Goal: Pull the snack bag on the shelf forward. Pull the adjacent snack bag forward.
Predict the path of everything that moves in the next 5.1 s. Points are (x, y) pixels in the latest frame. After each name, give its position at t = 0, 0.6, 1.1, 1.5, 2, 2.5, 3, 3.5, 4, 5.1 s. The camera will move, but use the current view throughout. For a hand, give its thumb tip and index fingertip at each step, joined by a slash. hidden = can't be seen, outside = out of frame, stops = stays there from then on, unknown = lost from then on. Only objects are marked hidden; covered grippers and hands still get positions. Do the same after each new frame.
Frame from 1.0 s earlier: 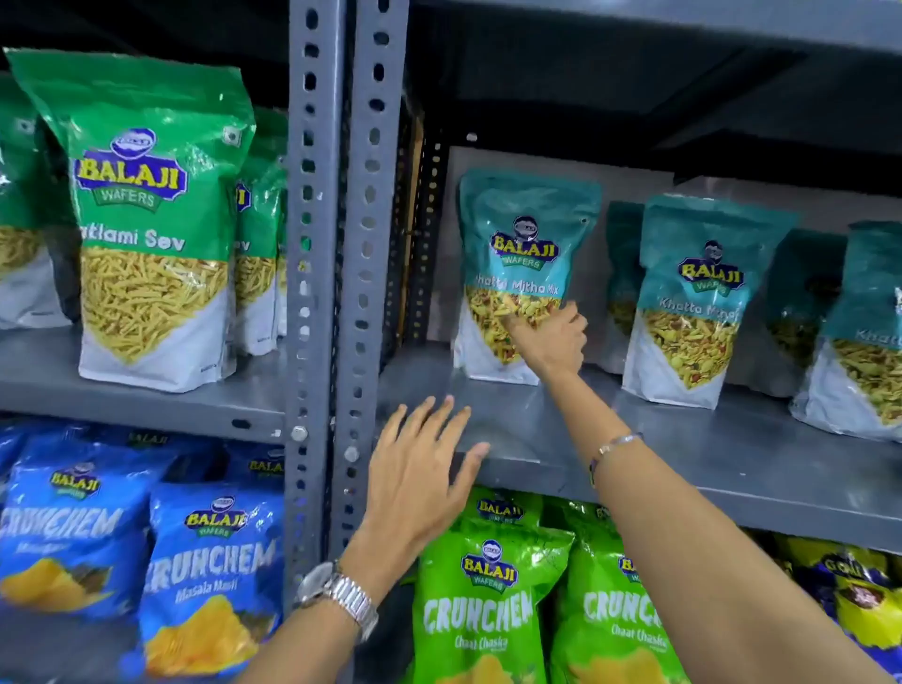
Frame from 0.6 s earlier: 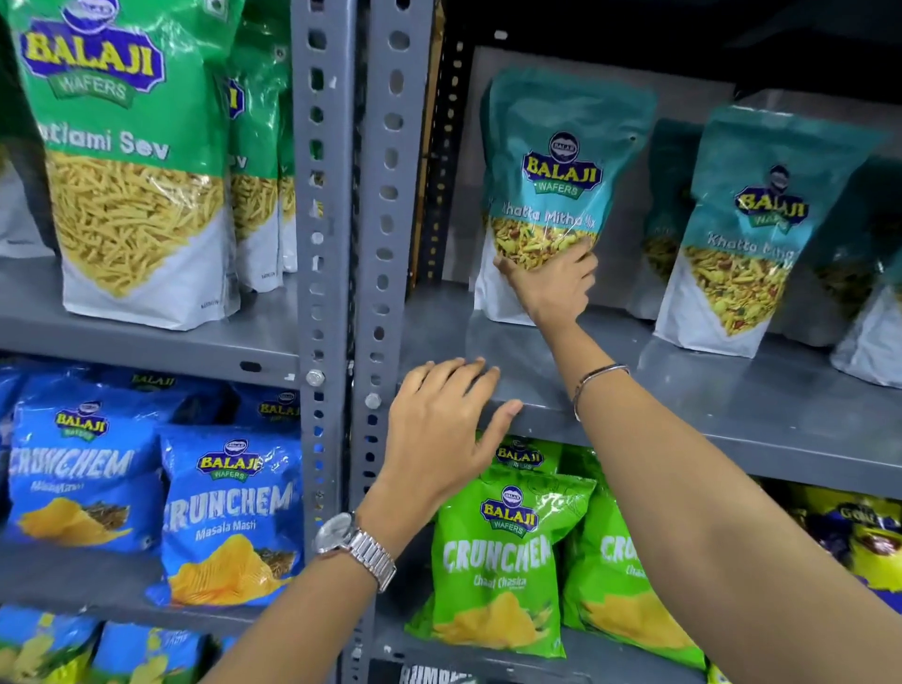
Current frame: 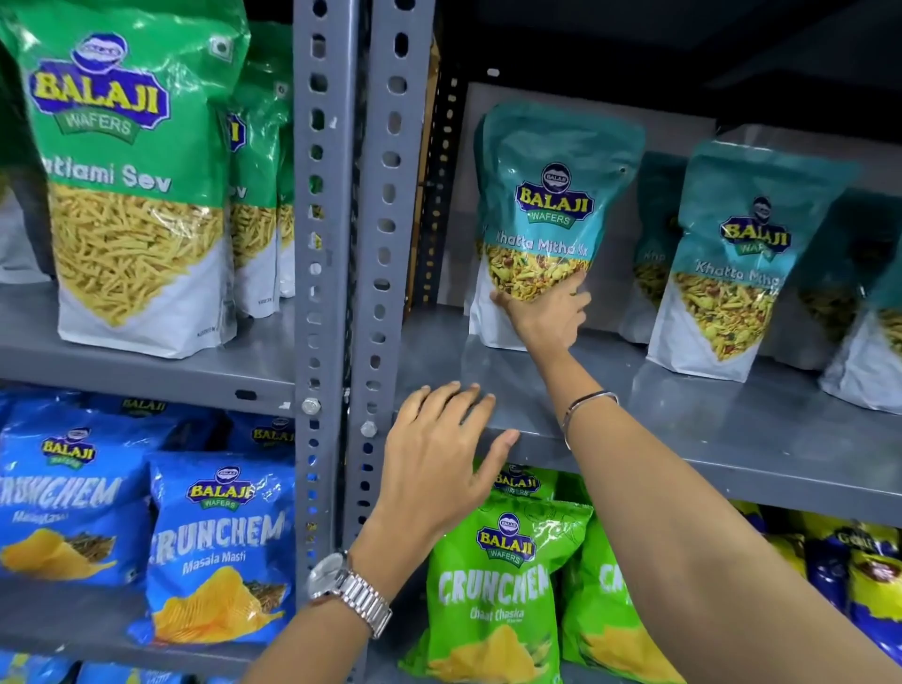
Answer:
teal Balaji Khatta Mitha snack bag: (545, 233) (562, 241) (583, 249) stops
teal Balaji Khatta Mitha snack bag: (738, 262) (738, 262) (738, 262) (738, 262) (738, 262) (738, 262) (738, 262) (745, 266) (726, 263) (846, 291)
left hand: (507, 426)/(483, 402) (505, 431)/(475, 405) (508, 438)/(475, 412) (507, 440)/(475, 415) (501, 441)/(474, 412) (504, 438)/(474, 408) (687, 484)/(678, 438) (736, 464)/(694, 438) (744, 456)/(698, 431) (726, 471)/(695, 445)
right hand: (491, 288)/(584, 273) (496, 310)/(598, 294) (506, 329)/(634, 303) (510, 334)/(644, 304) (512, 337)/(652, 305) (511, 337)/(655, 307) (773, 291)/(824, 310) (725, 304)/(808, 294) (690, 297)/(782, 295) (787, 354)/outside

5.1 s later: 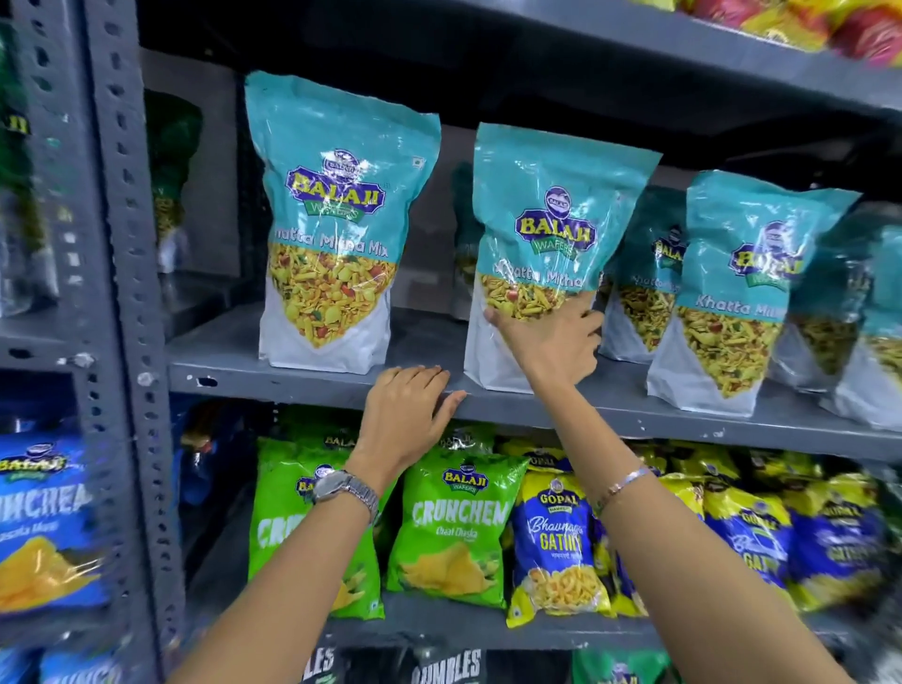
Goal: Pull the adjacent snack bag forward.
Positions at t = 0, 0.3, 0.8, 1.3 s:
right hand: (486, 306)/(585, 295) (489, 311)/(591, 303) (494, 328)/(590, 305) (486, 324)/(578, 298)

